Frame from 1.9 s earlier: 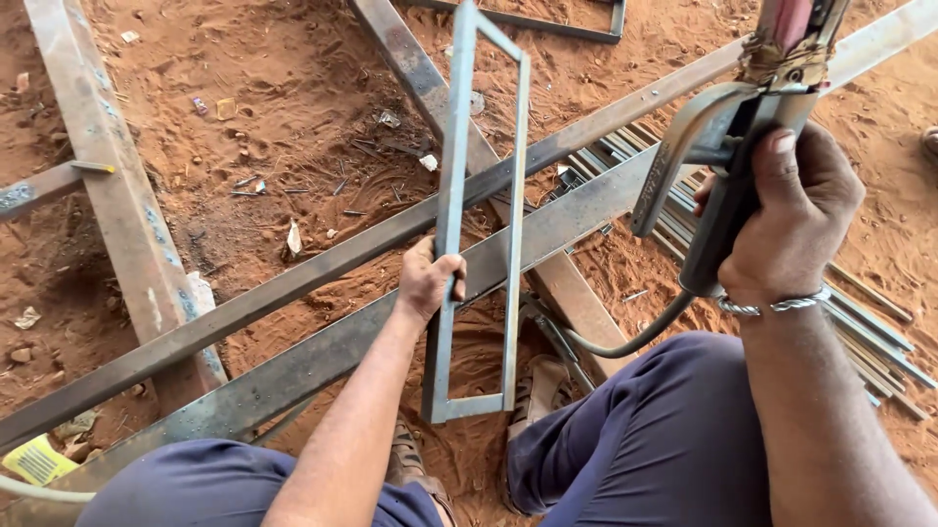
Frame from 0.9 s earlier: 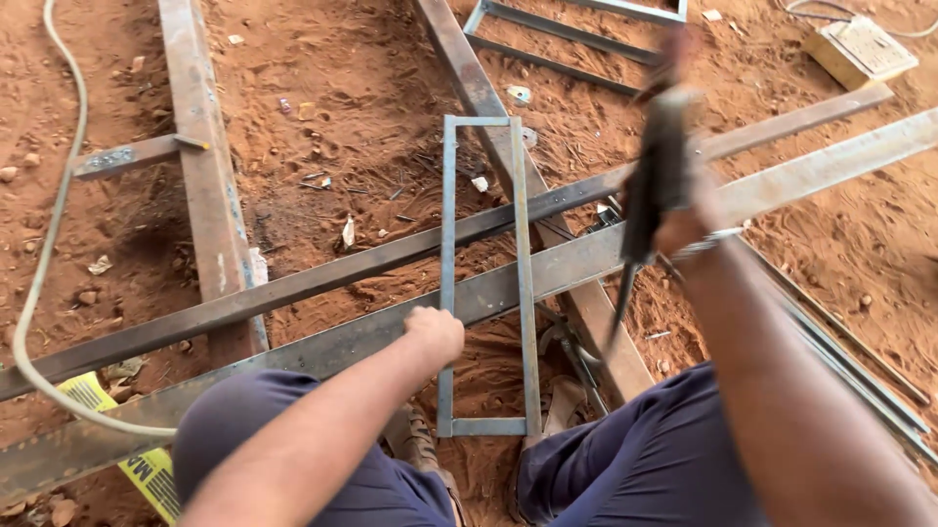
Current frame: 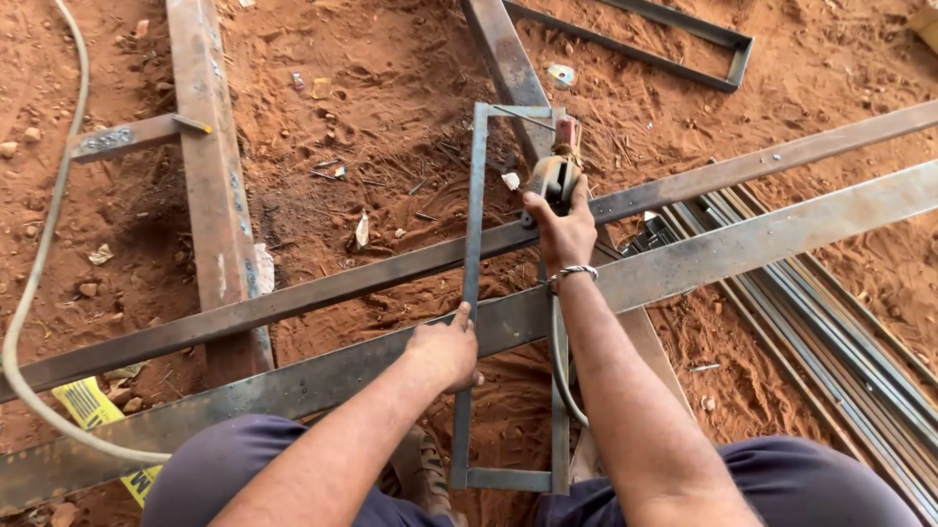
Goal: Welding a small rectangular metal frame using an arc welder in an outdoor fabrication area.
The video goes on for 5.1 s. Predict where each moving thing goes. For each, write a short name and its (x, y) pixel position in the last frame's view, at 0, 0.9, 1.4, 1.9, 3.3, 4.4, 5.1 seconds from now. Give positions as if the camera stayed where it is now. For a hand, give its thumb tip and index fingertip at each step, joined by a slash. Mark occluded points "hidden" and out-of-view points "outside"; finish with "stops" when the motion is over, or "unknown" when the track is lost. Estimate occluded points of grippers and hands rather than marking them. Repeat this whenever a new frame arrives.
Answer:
welding electrode holder with cable: (555, 181) (544, 173) (545, 171) (543, 171) (496, 170) (506, 170) (507, 169)
right hand: (529, 195)/(584, 176) (516, 195)/(579, 163) (513, 191)/(579, 158) (510, 194)/(574, 152) (494, 227)/(511, 163) (491, 209)/(523, 158) (490, 204)/(525, 156)

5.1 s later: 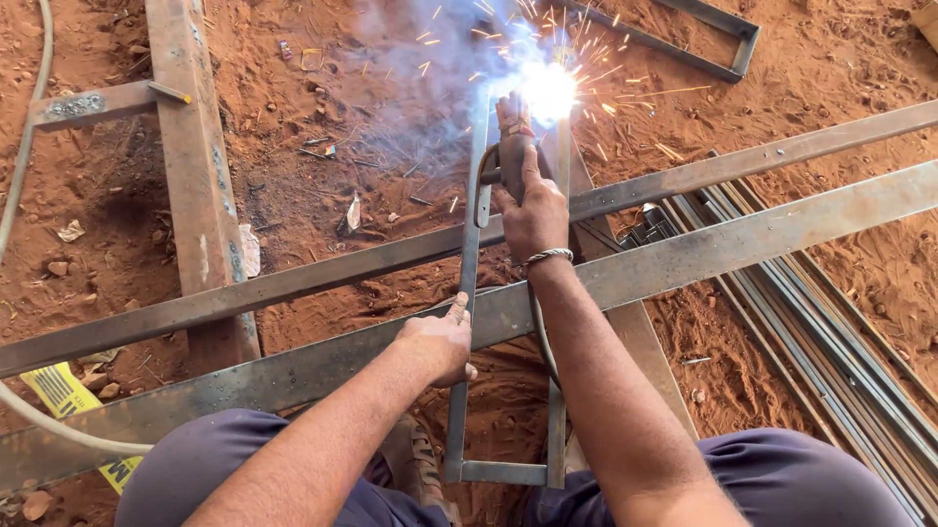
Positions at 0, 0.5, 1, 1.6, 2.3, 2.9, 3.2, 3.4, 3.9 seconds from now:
small rectangular steel frame: (513, 281) (513, 281) (512, 279) (523, 283) (528, 283) (523, 270) (523, 290) (525, 302) (527, 307)
welding electrode holder with cable: (514, 155) (518, 154) (518, 154) (524, 138) (892, 147) (898, 146) (922, 146) (919, 157) (695, 151)
left hand: (472, 377)/(459, 317) (472, 376)/(460, 314) (468, 374)/(461, 311) (488, 315)/(461, 295) (493, 282)/(479, 279) (510, 257)/(483, 259) (561, 283)/(551, 276) (577, 304)/(570, 292) (537, 367)/(506, 341)
right hand: (495, 191)/(533, 142) (497, 191)/(537, 141) (497, 193)/(536, 142) (513, 193)/(552, 120) (837, 185)/outside (840, 186)/outside (870, 180)/outside (899, 195)/outside (677, 209)/(691, 171)

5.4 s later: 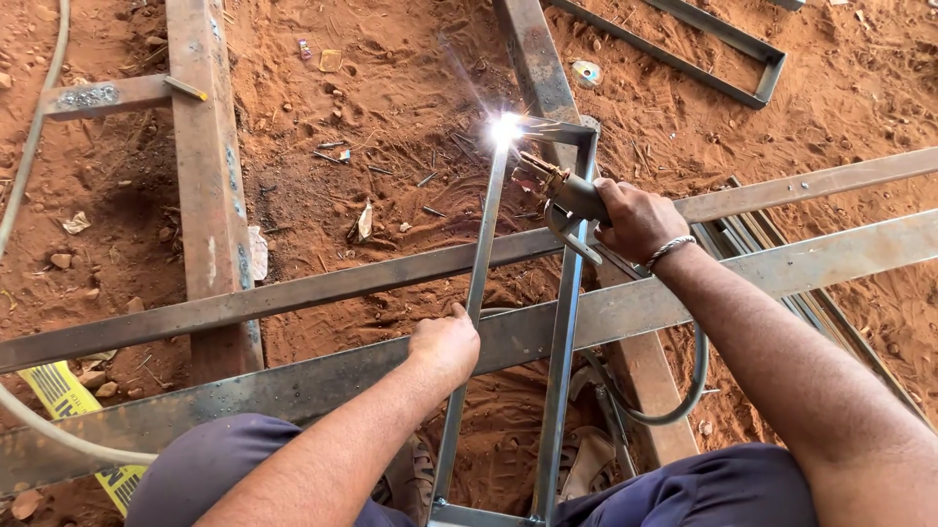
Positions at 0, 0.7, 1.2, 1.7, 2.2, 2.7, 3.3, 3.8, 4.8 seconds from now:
welding electrode holder with cable: (576, 198) (577, 190) (586, 199) (612, 216) (612, 216) (613, 216) (615, 216) (617, 216) outside
left hand: (454, 357)/(455, 305) (456, 350)/(454, 302) (452, 348)/(453, 303) (449, 351)/(451, 300) (448, 346)/(449, 299) (450, 345)/(448, 300) (450, 345)/(448, 300) (450, 348)/(449, 302) (492, 291)/(474, 282)
right hand: (599, 227)/(600, 188) (598, 224)/(598, 187) (607, 229)/(611, 190) (645, 249)/(648, 203) (645, 247)/(652, 211) (646, 247)/(651, 212) (645, 249)/(649, 207) (646, 249)/(650, 206) (889, 332)/(921, 303)

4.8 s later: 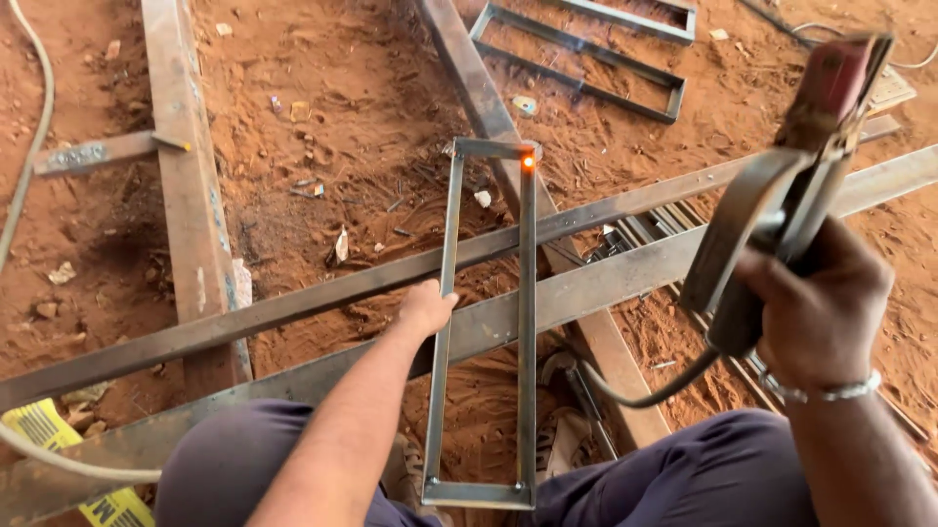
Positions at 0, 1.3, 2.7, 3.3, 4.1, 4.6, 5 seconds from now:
small rectangular steel frame: (487, 315) (449, 192) (505, 319) (520, 314) (507, 305) stops
welding electrode holder with cable: (784, 198) outside (858, 233) (601, 188) (529, 192) stops
left hand: (458, 300)/(441, 296) (411, 241)/(408, 240) (464, 310)/(465, 308) (491, 374)/(476, 315) (466, 383)/(462, 317) stops
right hand: (742, 254)/(758, 228) (928, 285)/outside (819, 272)/(823, 246) (601, 200)/(602, 186) (519, 214)/(543, 178) stops

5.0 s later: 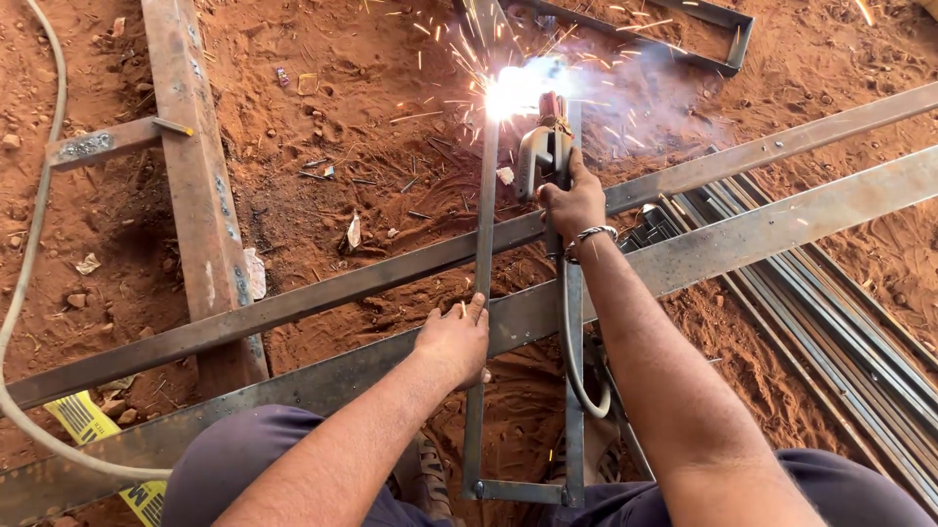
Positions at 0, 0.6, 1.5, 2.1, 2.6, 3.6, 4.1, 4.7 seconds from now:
welding electrode holder with cable: (553, 161) (551, 160) (551, 154) (533, 154) stops
left hand: (486, 379)/(483, 310) (485, 379)/(482, 308) (484, 381)/(481, 309) (479, 383)/(477, 308) (478, 379)/(478, 310) (476, 379)/(480, 307) (476, 379)/(479, 310) (490, 345)/(473, 318)
right hand: (544, 190)/(574, 144) (543, 190)/(572, 143) (546, 187)/(566, 137) (547, 198)/(539, 144) (531, 191)/(547, 140) stops

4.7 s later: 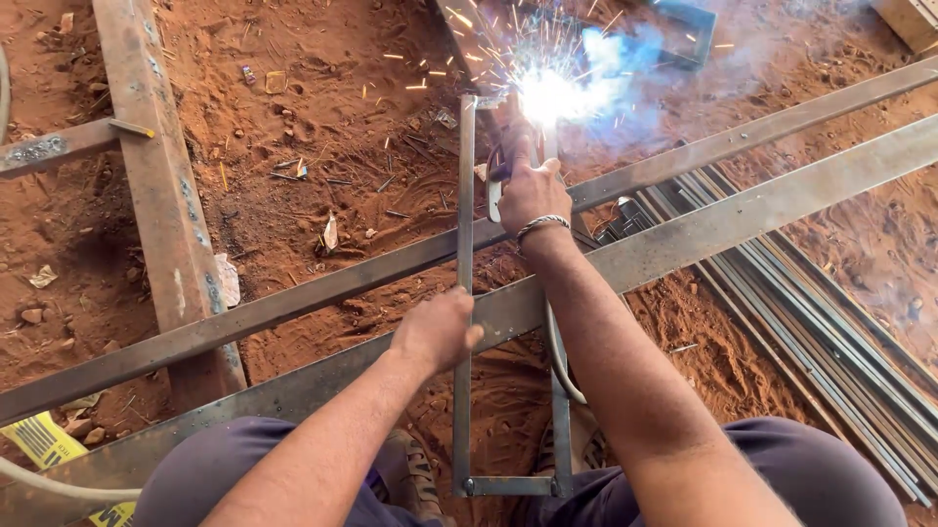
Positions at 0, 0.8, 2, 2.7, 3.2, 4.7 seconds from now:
small rectangular steel frame: (510, 290) (526, 283) (474, 318) (469, 307) stops
welding electrode holder with cable: (517, 149) (820, 72) (538, 180) (494, 171) (491, 171) (506, 177)
left hand: (476, 341)/(458, 314) (515, 248)/(500, 248) (461, 384)/(420, 331) (445, 376)/(416, 337) (442, 376)/(416, 348) (437, 376)/(412, 332)
right hand: (519, 189)/(529, 140) (771, 153)/(874, 39) (535, 220)/(549, 178) (488, 201)/(498, 180) (483, 200)/(499, 168) (497, 216)/(535, 166)

